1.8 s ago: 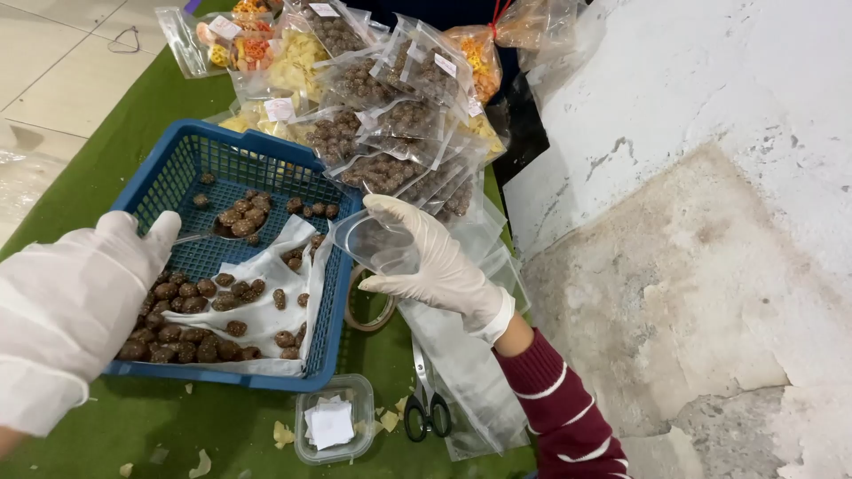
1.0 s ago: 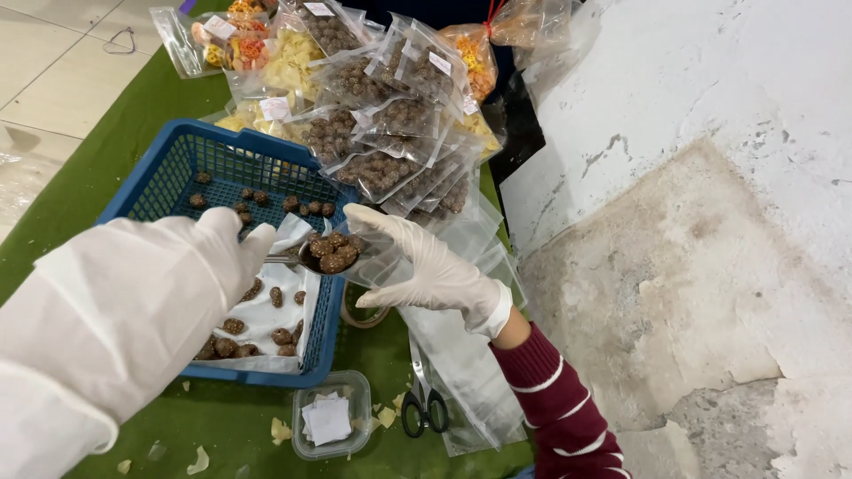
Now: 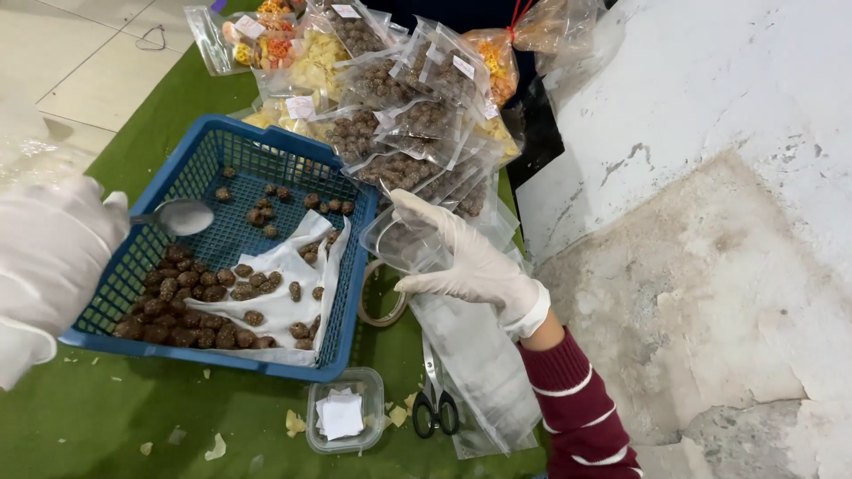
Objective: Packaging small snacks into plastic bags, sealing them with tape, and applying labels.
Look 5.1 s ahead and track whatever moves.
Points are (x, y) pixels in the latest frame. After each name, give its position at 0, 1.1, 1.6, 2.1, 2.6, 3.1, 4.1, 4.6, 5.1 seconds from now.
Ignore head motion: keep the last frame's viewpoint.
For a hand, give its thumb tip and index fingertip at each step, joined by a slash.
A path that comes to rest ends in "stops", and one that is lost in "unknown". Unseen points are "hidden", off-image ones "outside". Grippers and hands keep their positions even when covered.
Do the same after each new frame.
metal spoon: (160, 218) (184, 291) (213, 245) (368, 237) (204, 247) (233, 283) (237, 310) (252, 327) (263, 325)
left hand: (124, 189)/(107, 244) (118, 302)/(138, 295) (145, 230)/(168, 213) (284, 214)/(311, 234) (123, 316)/(142, 294) (165, 298)/(192, 286) (196, 315)/(202, 316) (188, 335)/(212, 318) (221, 317)/(241, 328)

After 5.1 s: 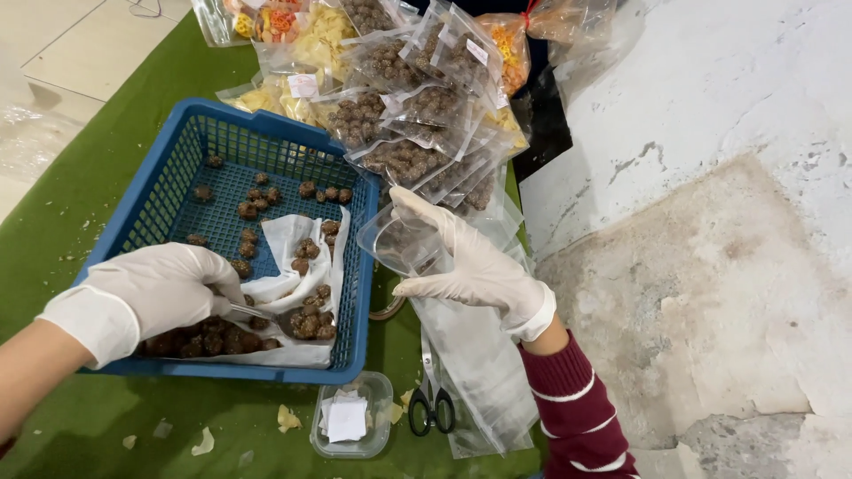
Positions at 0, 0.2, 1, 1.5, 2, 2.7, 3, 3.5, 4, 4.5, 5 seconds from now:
metal spoon: (260, 314) (246, 281) (370, 230) (204, 181) (245, 183) (289, 187) (286, 185) (299, 204) (362, 218) (213, 184) (198, 272)
left hand: (215, 304)/(236, 316) (201, 273)/(214, 283) (386, 226)/(314, 189) (181, 182)/(160, 196) (253, 217)/(254, 210) (270, 203)/(270, 193) (245, 184)/(259, 189) (238, 181)/(261, 189) (276, 183)/(278, 189) (161, 190)/(150, 191) (154, 209)/(159, 222)
right hand: (394, 295)/(390, 190) (394, 294)/(390, 192) (387, 296)/(382, 198) (390, 294)/(385, 196) (391, 299)/(391, 187) (396, 296)/(396, 188) (399, 291)/(396, 189) (394, 296)/(389, 197) (388, 301)/(382, 194) stops

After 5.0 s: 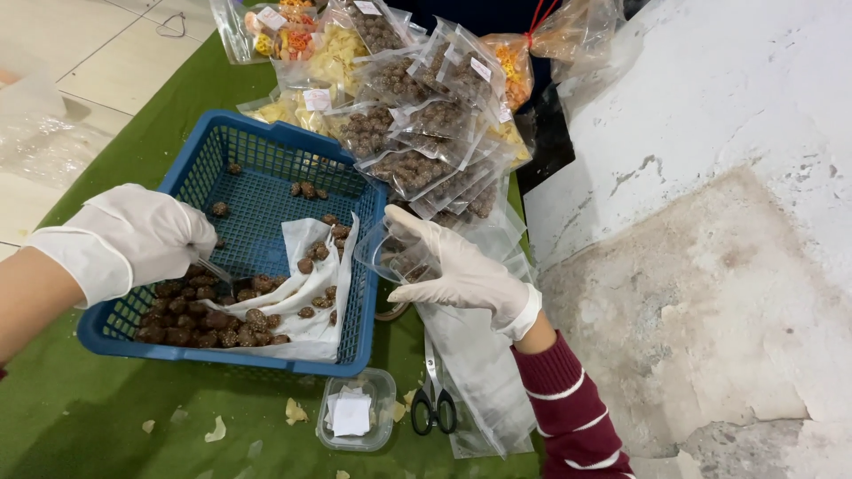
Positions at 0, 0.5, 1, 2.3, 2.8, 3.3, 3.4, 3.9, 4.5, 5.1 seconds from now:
metal spoon: (216, 271) (217, 229) (328, 216) (279, 230) (279, 230) (279, 230) (279, 230) (279, 230) (279, 230) (256, 236)
clear plastic zip bag: (401, 254) (401, 255) (397, 264) (478, 205) (437, 171) (421, 163) (424, 161) (452, 214) (459, 208) (475, 218)
left hand: (179, 212)/(182, 224) (160, 205)/(182, 224) (290, 165)/(293, 174) (474, 303)/(438, 156) (434, 233)/(435, 174) (442, 219)/(422, 179) (460, 231)/(441, 187) (468, 243)/(458, 208) (445, 228)/(434, 180) (220, 235)/(219, 249)
right hand: (389, 304)/(386, 204) (389, 301)/(384, 208) (387, 308)/(380, 214) (492, 162)/(540, 120) (452, 249)/(475, 164) (419, 234)/(428, 205) (416, 232)/(429, 179) (485, 178)/(484, 149) (432, 246)/(536, 133) (445, 262)/(478, 152)

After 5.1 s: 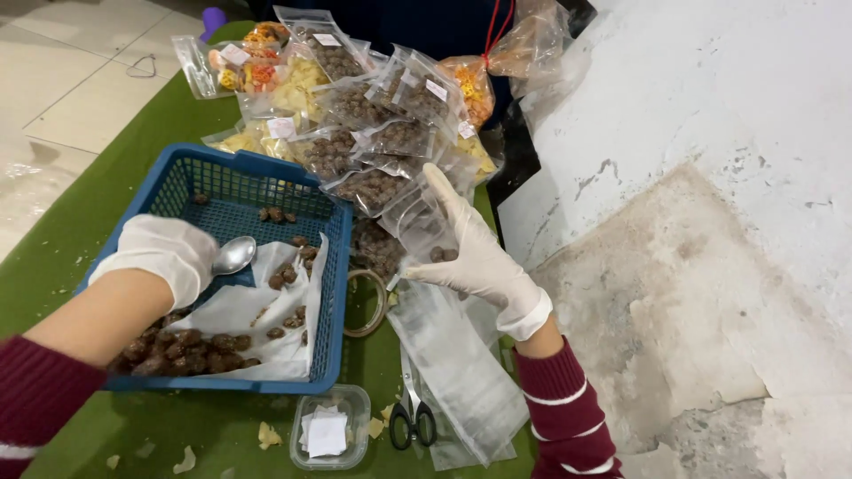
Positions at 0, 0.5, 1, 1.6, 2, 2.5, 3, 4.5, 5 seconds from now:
metal spoon: (220, 262) (204, 260) (225, 252) (192, 222) (193, 219) (171, 255) (148, 292) (328, 219) (218, 304)
clear plastic zip bag: (429, 229) (410, 233) (411, 235) (401, 245) (396, 248) (393, 247) (387, 249) stops
left hand: (186, 264)/(186, 279) (158, 294)/(170, 280) (180, 253)/(192, 265) (172, 164)/(186, 159) (193, 150)/(195, 146) (160, 223)/(175, 238) (172, 247)/(171, 238) (283, 198)/(271, 183) (148, 304)/(168, 298)
right hand: (403, 272)/(427, 167) (387, 279)/(407, 173) (384, 282)/(403, 173) (375, 289)/(391, 170) (372, 290)/(384, 179) (369, 293)/(385, 176) (370, 295)/(378, 190) (362, 304)/(370, 200) (369, 294)/(378, 193)

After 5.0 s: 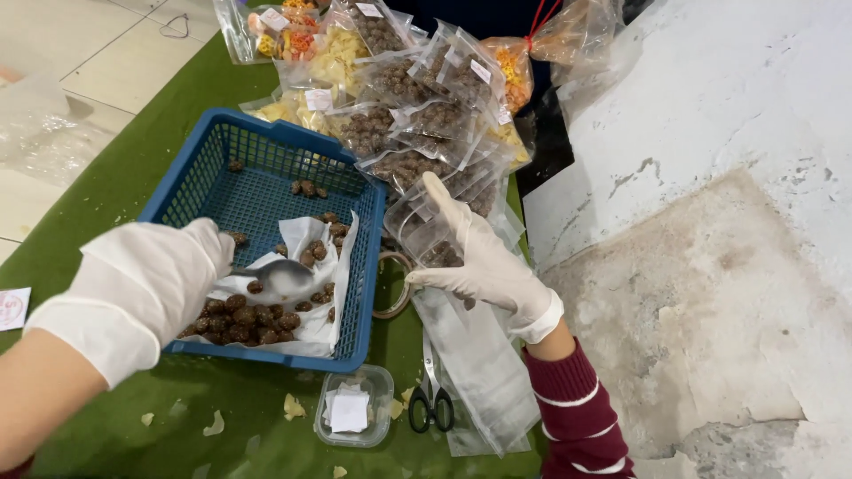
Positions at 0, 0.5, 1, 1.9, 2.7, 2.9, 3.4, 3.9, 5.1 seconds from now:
metal spoon: (253, 273) (211, 299) (236, 289) (283, 322) (331, 195) (378, 222) (231, 241) (233, 251) (233, 251)
clear plastic zip bag: (430, 237) (424, 238) (425, 239) (424, 240) (419, 253) (408, 252) (428, 244) (450, 273) (449, 256)
left hand: (183, 266)/(202, 261) (171, 280)/(168, 289) (181, 276)/(190, 284) (239, 304)/(246, 318) (294, 165)/(267, 164) (331, 192)/(342, 194) (173, 232)/(176, 244) (437, 307)/(433, 238) (414, 329)/(404, 260)
right hand: (408, 276)/(425, 173) (405, 281)/(418, 178) (404, 284)/(417, 179) (403, 286)/(416, 181) (395, 295)/(403, 194) (390, 297)/(397, 196) (410, 293)/(421, 187) (498, 250)/(442, 174) (449, 334)/(463, 265)

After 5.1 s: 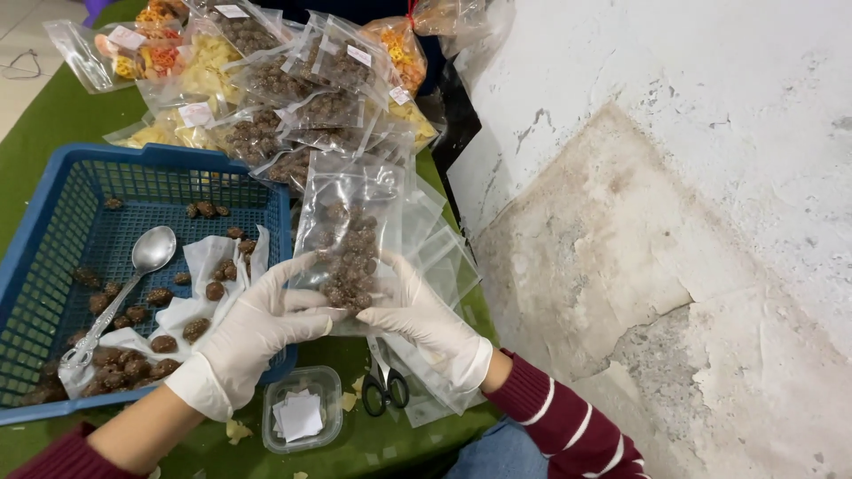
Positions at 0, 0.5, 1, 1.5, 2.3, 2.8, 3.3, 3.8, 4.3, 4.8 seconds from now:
clear plastic zip bag: (349, 242) (348, 234) (347, 235) (339, 248) (343, 322) (333, 344) (331, 373) (337, 365) (323, 329) (328, 336)
left hand: (330, 320)/(311, 257) (331, 318)/(312, 249) (328, 316)/(309, 253) (334, 318)/(316, 275) (343, 317)/(329, 291) (322, 279)/(318, 270) (336, 305)/(334, 298) (331, 299)/(325, 292) (288, 263)/(274, 259) (299, 272)/(285, 273)
right hand: (359, 315)/(366, 248) (365, 330)/(362, 248) (363, 321)/(359, 265) (361, 321)/(352, 284) (354, 312)/(348, 270) (347, 336)/(341, 302) (358, 314)/(349, 299) (349, 300)/(347, 290) (284, 259)/(290, 252) (291, 272)/(291, 267)

